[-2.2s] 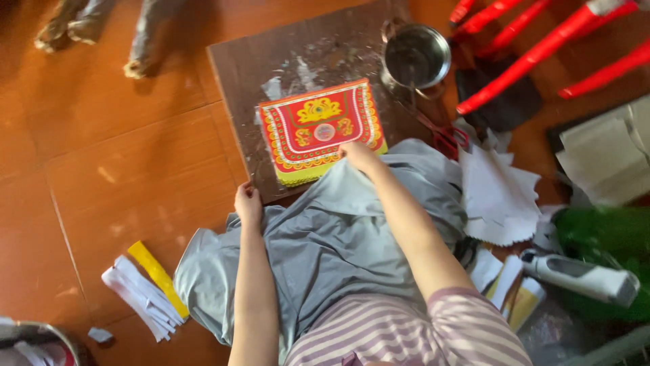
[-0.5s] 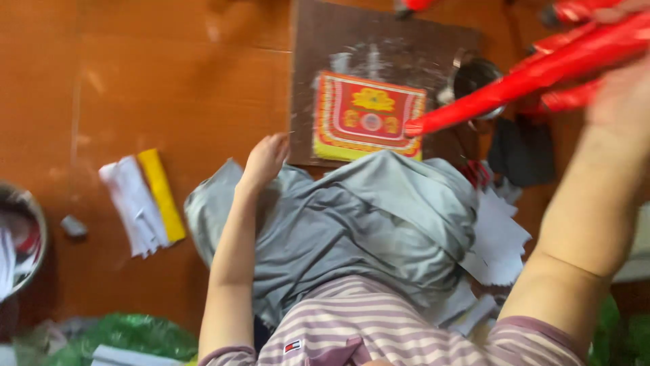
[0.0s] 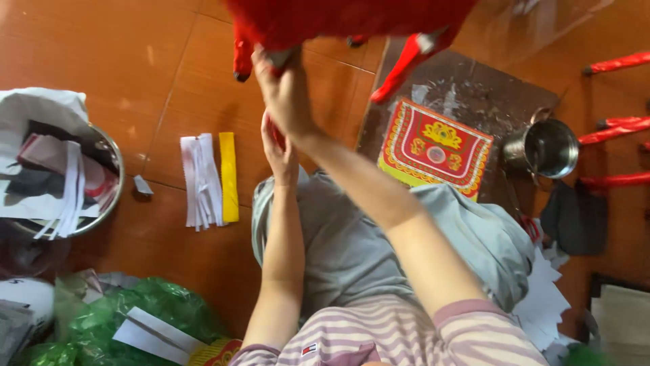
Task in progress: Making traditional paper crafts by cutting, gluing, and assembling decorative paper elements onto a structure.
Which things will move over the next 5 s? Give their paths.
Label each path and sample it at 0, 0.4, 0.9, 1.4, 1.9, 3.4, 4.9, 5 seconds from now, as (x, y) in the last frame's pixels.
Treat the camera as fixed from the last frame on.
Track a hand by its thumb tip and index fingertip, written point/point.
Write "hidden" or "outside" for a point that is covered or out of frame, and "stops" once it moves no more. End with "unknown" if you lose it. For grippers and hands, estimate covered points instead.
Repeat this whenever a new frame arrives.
red paper horse: (340, 18) (313, 30) (260, 42) (251, 26) (289, 33) (289, 7) (280, 16) (273, 17)
long thin glue brush: hidden hidden hidden hidden (541, 169) (276, 27) (402, 60) (413, 52)
left hand: (288, 134)/(267, 114) (278, 127)/(262, 115) (260, 127)/(241, 119) (263, 129)/(240, 119) (252, 142)/(217, 129) (260, 141)/(247, 138) (262, 137)/(247, 132) (262, 137)/(247, 132)
right hand: (264, 59)/(272, 39) (332, 104)/(337, 97) (371, 83)/(378, 70) (427, 122)/(436, 106) (541, 181)/(543, 181) (299, 66)/(290, 29) (394, 108)/(392, 101) (408, 100)/(407, 93)

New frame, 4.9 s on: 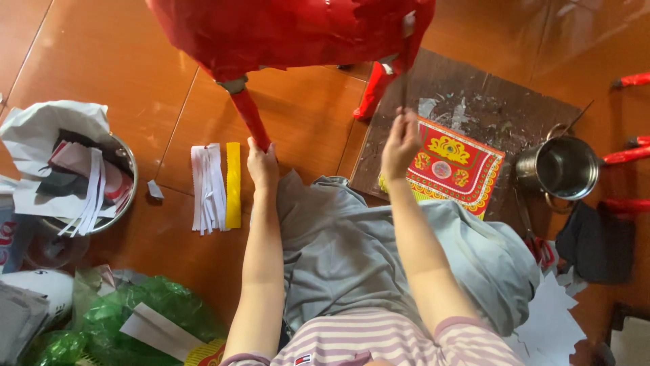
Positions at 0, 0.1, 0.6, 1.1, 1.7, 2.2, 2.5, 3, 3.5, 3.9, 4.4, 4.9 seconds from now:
red paper horse: (295, 33) (288, 33) (294, 34) (292, 34) (273, 37) (273, 27) (277, 27) (284, 37) (249, 93) stops
long thin glue brush: (405, 71) (416, 65) (292, 101) (338, 85) (370, 77) (440, 60) (430, 59) (541, 150) (543, 178) (529, 181) (534, 184) (493, 190)
left hand: (273, 143)/(259, 139) (273, 144)/(259, 139) (274, 144)/(260, 140) (274, 144)/(260, 140) (273, 145)/(257, 139) (273, 145)/(255, 139) (272, 145)/(256, 140) (265, 149)/(251, 146) (302, 169)/(282, 148) (308, 187)/(303, 181) (307, 180)/(306, 179) (384, 213)/(388, 193)
right hand: (398, 117)/(397, 111) (413, 110)/(411, 104) (307, 137)/(311, 132) (349, 124)/(342, 121) (395, 117)/(390, 111) (433, 101)/(426, 95) (426, 101)/(421, 96) (536, 177)/(544, 170) (542, 198)/(539, 193) (529, 202)/(531, 195) (518, 208)/(518, 199) (482, 210)/(484, 196)

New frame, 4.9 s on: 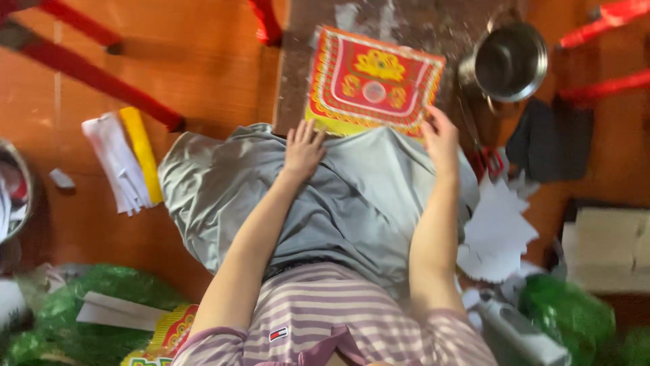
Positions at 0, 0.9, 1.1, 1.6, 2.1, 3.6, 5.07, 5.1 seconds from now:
long thin glue brush: (431, 97) (426, 86) (401, 84) (375, 88) (383, 87) (379, 62) hidden hidden
red and yellow decorative sheet: (375, 85) (368, 85) (355, 90) stops
stack of red and yellow decorative sheets: (375, 89) (366, 89) (354, 94) stops
left hand: (325, 148)/(324, 125) (307, 113)/(300, 105) (298, 121)/(290, 112) (370, 155)/(367, 141) (349, 151)/(346, 127) (346, 152)/(335, 122) (333, 155)/(331, 133) (333, 155)/(332, 133)
right hand: (422, 122)/(423, 105) (425, 107)/(429, 106) (411, 113)/(413, 112) (393, 116)/(393, 116) (398, 113)/(399, 101) (391, 84)/(390, 81) outside outside

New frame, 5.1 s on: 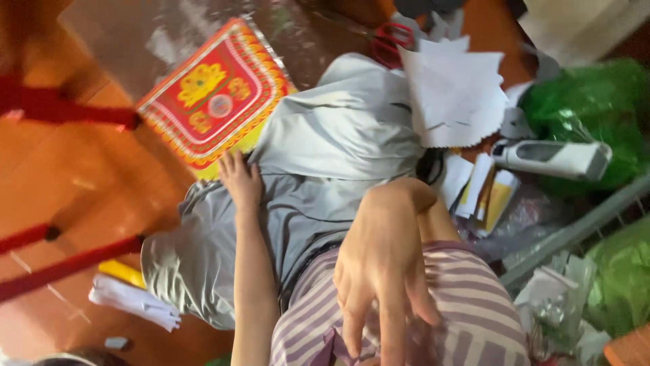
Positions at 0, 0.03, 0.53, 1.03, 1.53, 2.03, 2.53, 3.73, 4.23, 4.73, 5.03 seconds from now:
grey paper cutout: hidden hidden (455, 29) (449, 36) (468, 23) (249, 147) (257, 145) (276, 185) (253, 168) (211, 83) (220, 80)
grey paper cutout: hidden hidden hidden hidden (458, 36) (388, 92) (293, 168) (411, 66) stops
left hand: (256, 165)/(238, 149) (256, 165)/(238, 149) (259, 161)/(241, 145) (259, 160)/(241, 144) (260, 164)/(242, 148) (274, 171)/(256, 146) (255, 167)/(257, 158) (267, 162)/(267, 145) (245, 160)/(235, 135) (181, 114)/(181, 96) (209, 85)/(197, 69)
right hand: (430, 322)/(385, 349) (427, 311)/(388, 335) (446, 41)/(445, 39) (450, 47)/(463, 45) (469, 29)/(478, 29) (256, 163)/(259, 149) (268, 156)/(278, 155) (264, 160)/(261, 159) (268, 165)/(238, 146) (237, 117)/(238, 117) (237, 106)/(236, 103)

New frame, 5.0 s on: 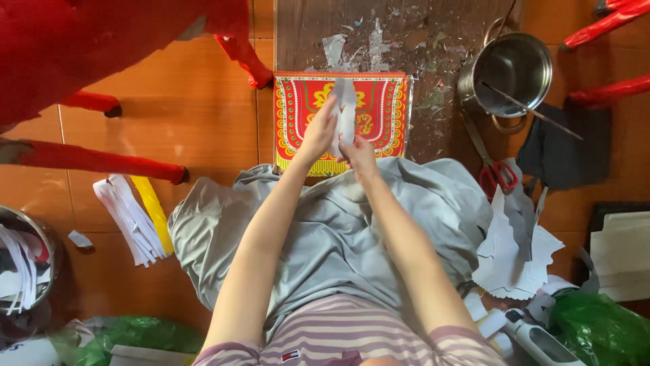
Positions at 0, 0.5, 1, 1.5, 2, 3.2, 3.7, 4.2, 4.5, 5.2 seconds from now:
grey paper cutout: (343, 115) (341, 118) (338, 105) (328, 103) (335, 111) stops
left hand: (334, 114)/(333, 96) (344, 120)/(341, 96) (336, 142)/(333, 119) (333, 165)/(328, 146) (289, 141)/(276, 130) (283, 142)/(273, 141) (280, 139)/(274, 142) (273, 138)/(277, 135) (278, 141)/(276, 136) (282, 139)/(282, 137)
right hand: (339, 141)/(339, 138) (330, 170)/(337, 173) (338, 145)/(340, 144) (329, 104)/(339, 78) (369, 134)/(377, 136) (318, 164)/(313, 150) (321, 156)/(322, 155) (320, 157)/(321, 154) (325, 156)/(323, 153) (322, 152)/(323, 150)

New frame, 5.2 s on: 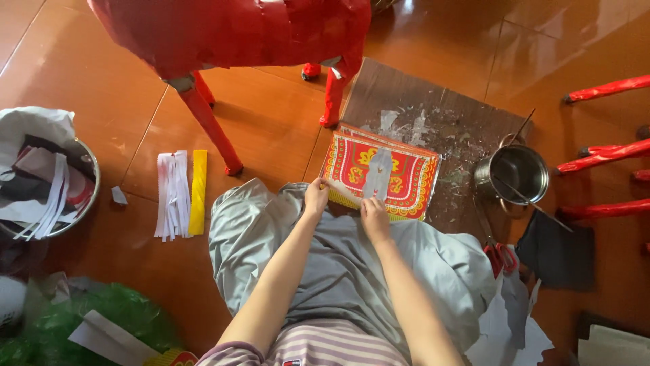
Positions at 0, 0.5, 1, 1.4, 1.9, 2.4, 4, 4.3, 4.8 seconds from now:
red and yellow decorative sheet: (378, 176) (373, 176) (342, 199) (310, 178) (305, 154) (301, 91) (286, 80) (289, 77) (280, 78)
grey paper cutout: (378, 175) (375, 173) (339, 197) (317, 180) (313, 158) (306, 97) hidden hidden hidden
left hand: (327, 183)/(327, 182) (331, 179)/(329, 175) (298, 165)/(287, 153) (260, 152)/(263, 151) (223, 133)/(227, 130) (208, 83)/(207, 96) (336, 10)/(312, 11) (335, 10)/(313, 14) (332, 16)/(317, 25)
right hand: (361, 203)/(363, 203) (361, 202)/(365, 202) (329, 233)/(329, 229) (363, 177)/(369, 168) (374, 109)/(371, 103) (382, 64)/(379, 68) (372, 54)/(372, 59) (372, 55)/(374, 56) (355, 61)/(359, 54)

